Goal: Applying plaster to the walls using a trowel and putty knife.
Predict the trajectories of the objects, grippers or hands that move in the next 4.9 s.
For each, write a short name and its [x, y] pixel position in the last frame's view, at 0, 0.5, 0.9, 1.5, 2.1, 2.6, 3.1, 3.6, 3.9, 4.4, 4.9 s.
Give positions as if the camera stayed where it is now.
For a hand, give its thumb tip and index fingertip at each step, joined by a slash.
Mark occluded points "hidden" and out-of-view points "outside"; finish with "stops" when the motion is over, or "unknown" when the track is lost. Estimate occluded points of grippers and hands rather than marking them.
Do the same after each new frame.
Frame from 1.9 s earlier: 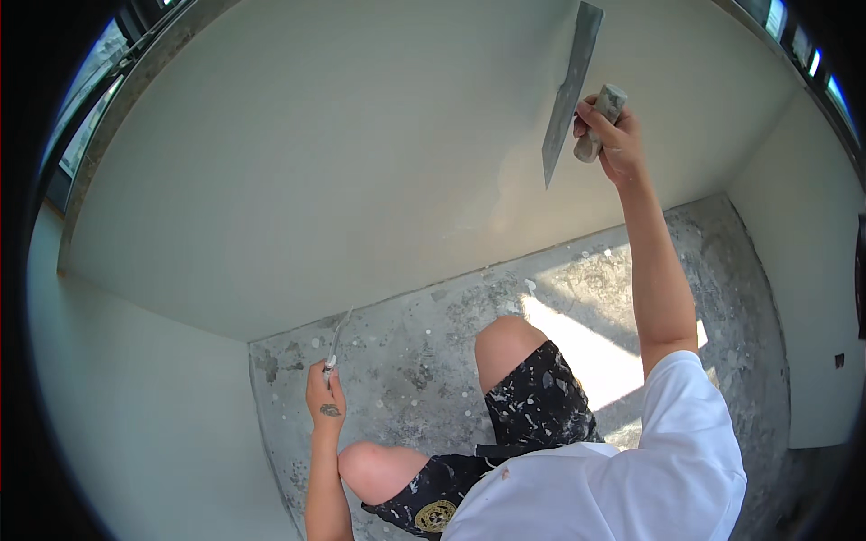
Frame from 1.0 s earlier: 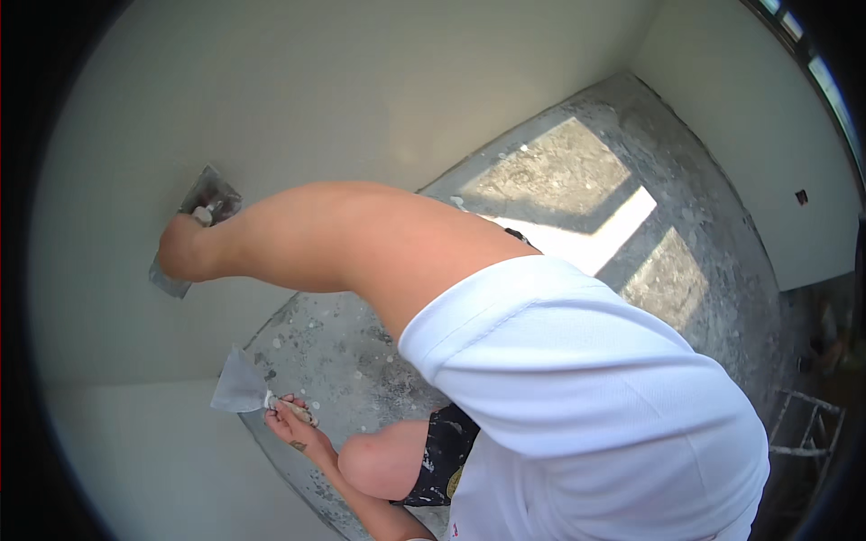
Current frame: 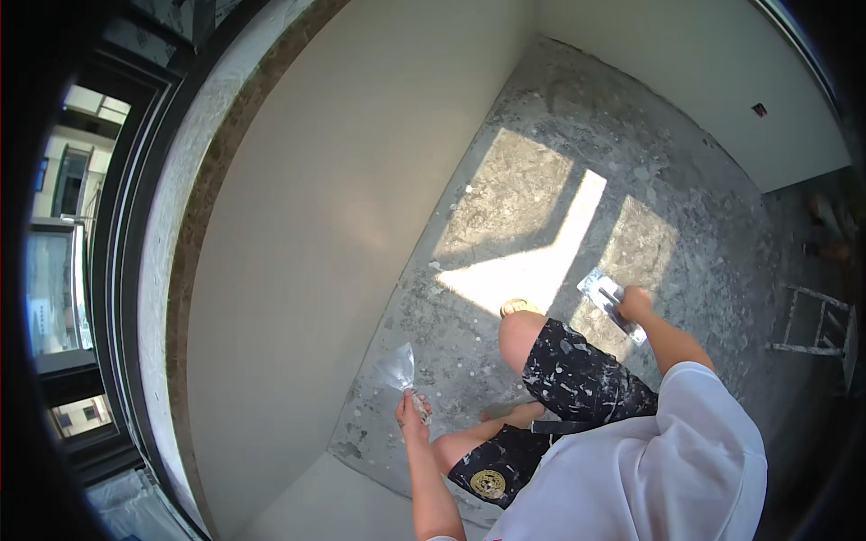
rectangular steel plastering trowel: [612, 304] [727, 432] hidden hidden hidden [803, 478] [788, 488] [806, 474] [809, 471] hidden hidden
wide putty knife: [401, 373] [584, 391] [812, 473] [820, 391] hidden hidden hidden hidden hidden hidden hidden
left hand: [405, 389]/[416, 389] [564, 417]/[564, 427] unknown
right hand: [623, 305]/[626, 300] [726, 448]/[728, 443] unknown

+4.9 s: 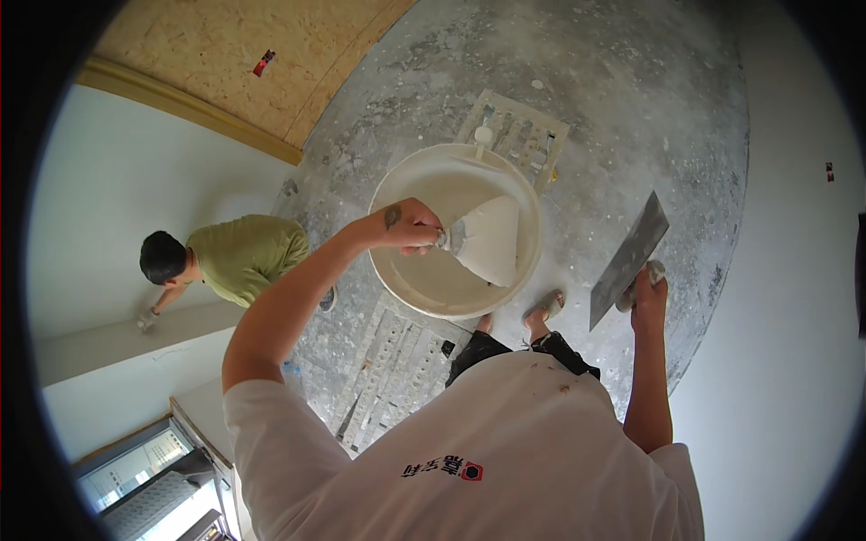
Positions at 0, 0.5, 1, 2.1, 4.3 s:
rectangular steel plastering trowel: [631, 260] [486, 223] [490, 250] [423, 420] hidden
wide putty knife: [476, 239] [458, 234] [448, 230] [491, 486] outside
left hand: [432, 242]/[424, 252] [398, 253]/[402, 227] [393, 253]/[398, 232] [504, 488]/[514, 480] outside
right hand: [637, 264]/[635, 270] [488, 231]/[463, 229] [487, 253]/[466, 244] [412, 421]/[429, 428] unknown

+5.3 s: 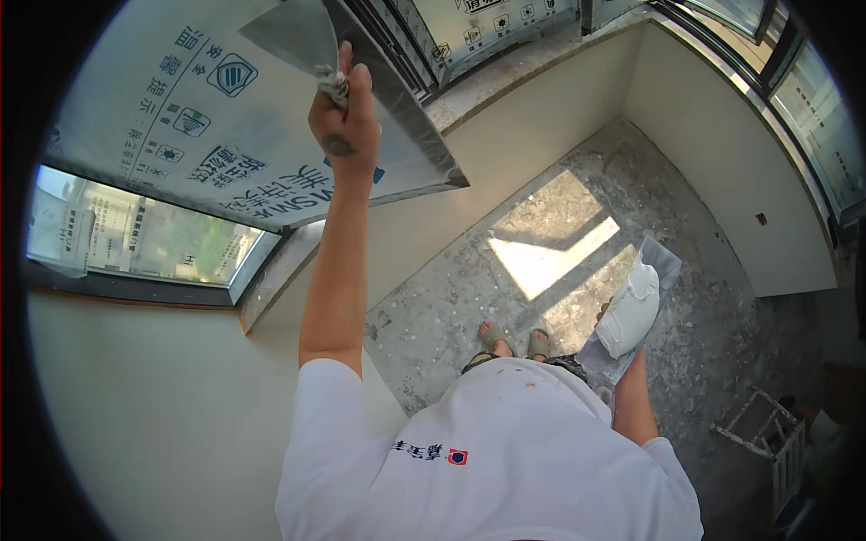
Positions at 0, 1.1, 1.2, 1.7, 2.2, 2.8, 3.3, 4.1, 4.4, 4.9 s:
rectangular steel plastering trowel: hidden [493, 302] [475, 306] [457, 236] [447, 182] [310, 285] [329, 308] [343, 314] [343, 328] [346, 324]
wide putty knife: [304, 43] [418, 412] [408, 415] [403, 335] [402, 308] [371, 343] [363, 359] [349, 351] [351, 353] [344, 355]
window sash covered in printed protective film: [237, 122] [295, 232] stops
left hand: [352, 76]/[348, 64] [430, 433]/[430, 435] [418, 436]/[418, 439] [406, 347]/[403, 350] [408, 320]/[408, 325] [378, 351]/[381, 354] [370, 369]/[373, 367] [351, 365]/[358, 363] [355, 364]/[363, 363] [346, 367]/[355, 364]

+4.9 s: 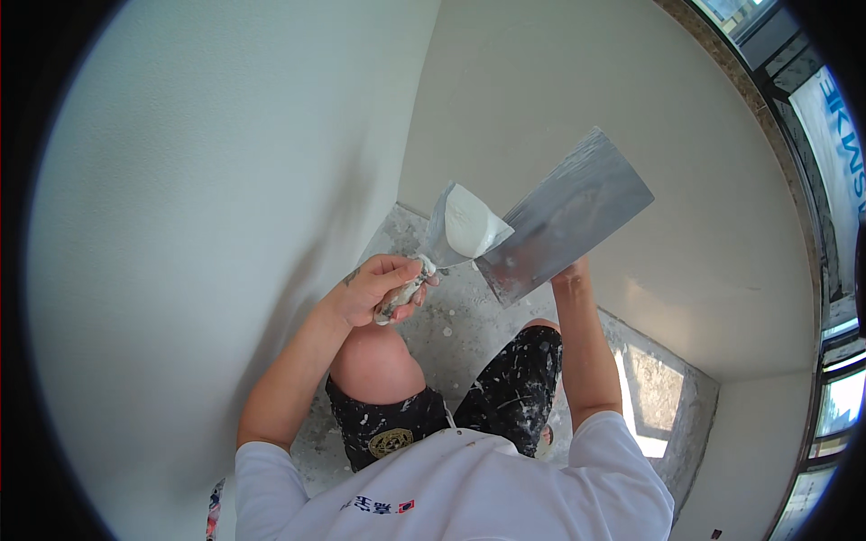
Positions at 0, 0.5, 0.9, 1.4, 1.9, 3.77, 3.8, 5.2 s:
rectangular steel plastering trowel: [566, 216] [528, 226] [499, 255] [502, 257] [531, 286] [457, 179] [464, 171] [472, 258]
wide putty knife: [457, 235] [431, 209] [434, 191] [442, 200] [458, 282] [477, 321] [478, 319] [378, 231]
left hand: [420, 259]/[436, 281] [405, 240]/[415, 256] [414, 220]/[422, 235] [427, 239]/[427, 227] [410, 250]/[430, 235] [448, 341]/[449, 330] [447, 339]/[448, 329] [373, 265]/[375, 268]
right hand: [553, 229]/[549, 215] [530, 267]/[539, 244] [513, 266]/[510, 259] [493, 296]/[497, 265] [510, 302]/[507, 270] [442, 208]/[451, 193] [447, 207]/[455, 192] [483, 291]/[480, 270]

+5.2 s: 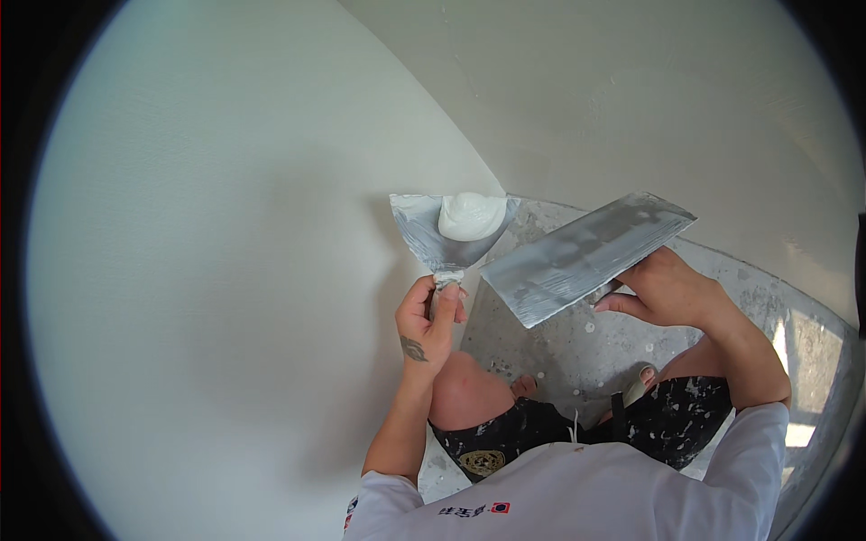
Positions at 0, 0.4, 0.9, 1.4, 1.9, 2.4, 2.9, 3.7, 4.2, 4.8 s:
rectangular steel plastering trowel: [587, 257] [610, 247] [633, 258] [588, 226] [551, 214] [535, 187] [516, 60] [699, 68] [611, 210] [658, 205]
wide putty knife: [452, 237] [474, 294] [510, 268] [663, 281] [630, 266] [631, 260] [632, 255] [568, 236] [504, 234] [447, 188]
left hand: [451, 286]/[458, 285] [460, 323]/[449, 304] [468, 304]/[461, 289] [602, 345]/[611, 345] [598, 320]/[605, 320] [594, 318]/[603, 321] [588, 325]/[599, 332] [520, 301]/[541, 320] [470, 301]/[493, 315] [447, 257]/[466, 260]
right hand: [604, 310]/[602, 271] [622, 262]/[611, 238] [633, 263]/[628, 225] [585, 244]/[585, 229] [541, 232]/[547, 214] [532, 216]/[541, 189] [502, 108]/[522, 84] [689, 110]/[679, 78] [616, 225]/[640, 215] [672, 258]/[650, 281]

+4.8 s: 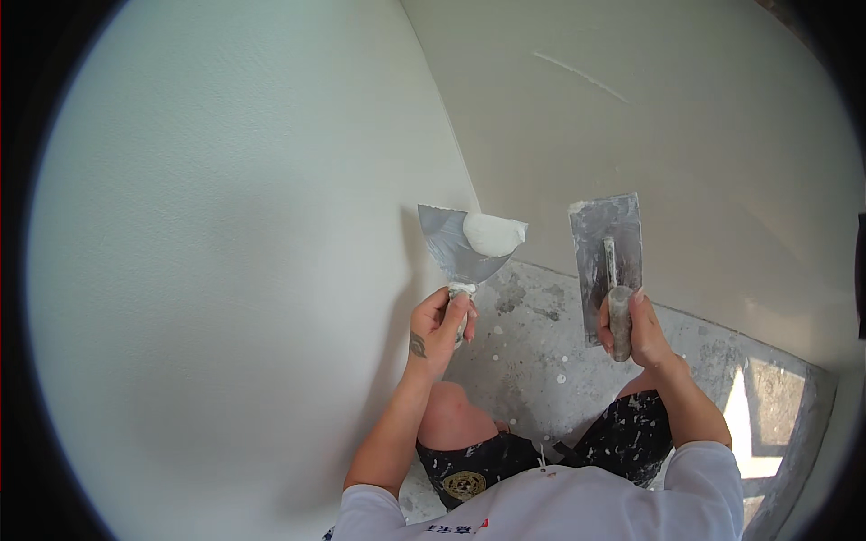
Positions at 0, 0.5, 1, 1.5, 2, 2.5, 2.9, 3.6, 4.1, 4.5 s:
rectangular steel plastering trowel: [609, 268] [570, 165] [473, 69] [758, 149] [455, 9] [689, 40] [816, 218] [672, 276] [680, 324] [666, 337]
wide putty knife: [467, 249] [498, 305] [517, 354] [571, 344] [541, 335] [547, 333] [566, 320] [624, 333] [546, 276] [569, 297]
left hand: [463, 297]/[474, 301] [485, 344]/[482, 340] [508, 396]/[517, 398] [542, 388]/[548, 400] [521, 380]/[541, 380] [525, 372]/[547, 373] [539, 363]/[556, 364] [582, 366]/[579, 377] [530, 326]/[532, 331] [533, 334]/[522, 314]
right hand: [616, 302]/[603, 319] [541, 229]/[543, 205] [436, 86]/[441, 95] [757, 151]/[718, 129] [428, 18]/[420, 52] [711, 53]/[653, 41] [808, 274]/[787, 235] [670, 305]/[674, 282] [701, 333]/[687, 304] [695, 342]/[683, 313]

